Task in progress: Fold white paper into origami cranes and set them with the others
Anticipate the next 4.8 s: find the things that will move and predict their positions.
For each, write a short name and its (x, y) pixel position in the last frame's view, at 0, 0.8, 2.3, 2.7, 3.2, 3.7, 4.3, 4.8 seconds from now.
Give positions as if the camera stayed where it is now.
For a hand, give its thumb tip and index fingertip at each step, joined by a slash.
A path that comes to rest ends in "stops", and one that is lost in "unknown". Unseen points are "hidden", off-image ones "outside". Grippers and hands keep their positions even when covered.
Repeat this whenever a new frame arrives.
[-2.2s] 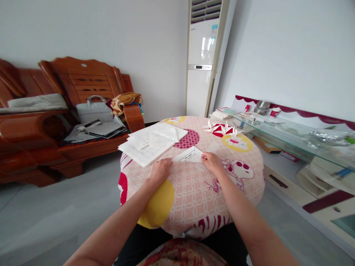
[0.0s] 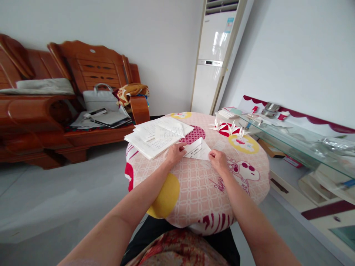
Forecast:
white paper sheet with writing: (199, 150) (202, 150) (198, 149) (206, 142) (199, 149) (199, 153) (199, 160) (200, 158)
left hand: (184, 151)/(187, 144) (187, 145)/(189, 144) (185, 150)/(186, 139) (183, 141)/(186, 138) (183, 142)/(189, 141) (188, 149)/(188, 145) (190, 156)/(194, 147) (199, 174)/(205, 162)
right hand: (211, 155)/(208, 156) (215, 153)/(213, 153) (214, 151)/(213, 150) (217, 148)/(218, 150) (214, 154)/(212, 152) (213, 154)/(213, 151) (213, 158)/(210, 157) (215, 158)/(211, 156)

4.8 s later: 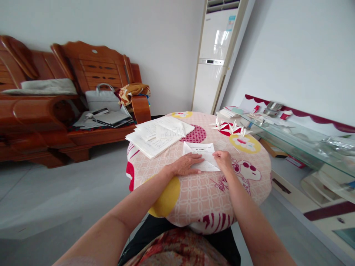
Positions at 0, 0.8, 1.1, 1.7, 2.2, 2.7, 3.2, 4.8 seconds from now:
left hand: (200, 174)/(206, 161) (195, 165)/(201, 162) (194, 164)/(201, 162) (192, 158)/(196, 157) (192, 158)/(193, 159) (190, 154)/(187, 158) (193, 150)/(192, 152) (189, 154)/(187, 155)
right hand: (216, 157)/(212, 156) (223, 147)/(215, 147) (212, 168)/(205, 161) (212, 162)/(207, 159) (212, 164)/(210, 161) (213, 160)/(211, 162) (215, 155)/(214, 158) (215, 160)/(212, 157)

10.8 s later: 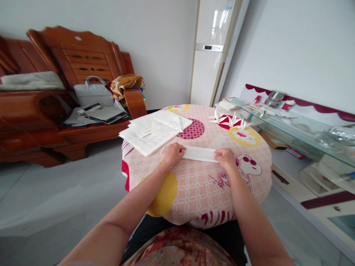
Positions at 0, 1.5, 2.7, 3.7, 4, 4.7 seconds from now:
left hand: (181, 152)/(185, 149) (189, 162)/(199, 162) (189, 162)/(199, 162) (189, 162)/(199, 162) (188, 162)/(197, 163) (174, 161)/(182, 163)
right hand: (216, 157)/(214, 153) (218, 157)/(215, 154) (204, 161)/(201, 162) (210, 156)/(207, 155) (207, 159)/(204, 159) (207, 159)/(203, 159)

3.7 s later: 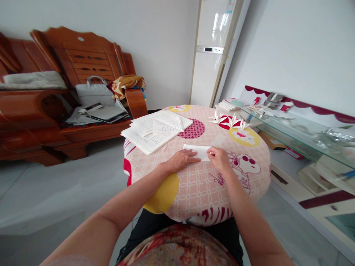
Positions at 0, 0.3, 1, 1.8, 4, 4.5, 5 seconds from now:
white paper sheet with writing: (200, 153) (200, 153) (198, 153) (199, 154) (204, 143) (204, 143) (213, 127)
left hand: (190, 161)/(200, 161) (189, 161)/(198, 161) (175, 160)/(183, 161) (182, 147)/(184, 141) unknown
right hand: (210, 155)/(207, 154) (207, 158)/(204, 158) (207, 158)/(203, 158) (218, 153)/(216, 148) (221, 147)/(224, 153) (220, 147)/(223, 153) (230, 133)/(228, 138)

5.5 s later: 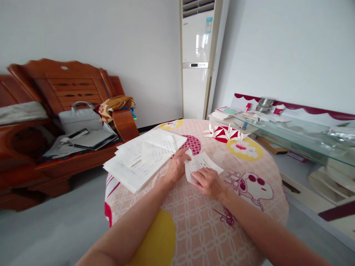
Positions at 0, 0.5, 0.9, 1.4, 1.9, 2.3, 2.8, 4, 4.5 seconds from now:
white paper sheet with writing: (202, 166) (198, 171) (197, 171) (199, 169) (199, 166) stops
left hand: (186, 161)/(191, 161) (185, 167)/(187, 167) (186, 171)/(190, 165) (185, 177)/(193, 170) (187, 170)/(186, 174) (185, 164)/(183, 155) (184, 164)/(186, 163) stops
right hand: (192, 180)/(194, 179) (209, 166)/(202, 162) (217, 167)/(204, 164) (211, 177)/(203, 169) (212, 173)/(210, 175) (213, 166)/(212, 153) (213, 168)/(211, 165) stops

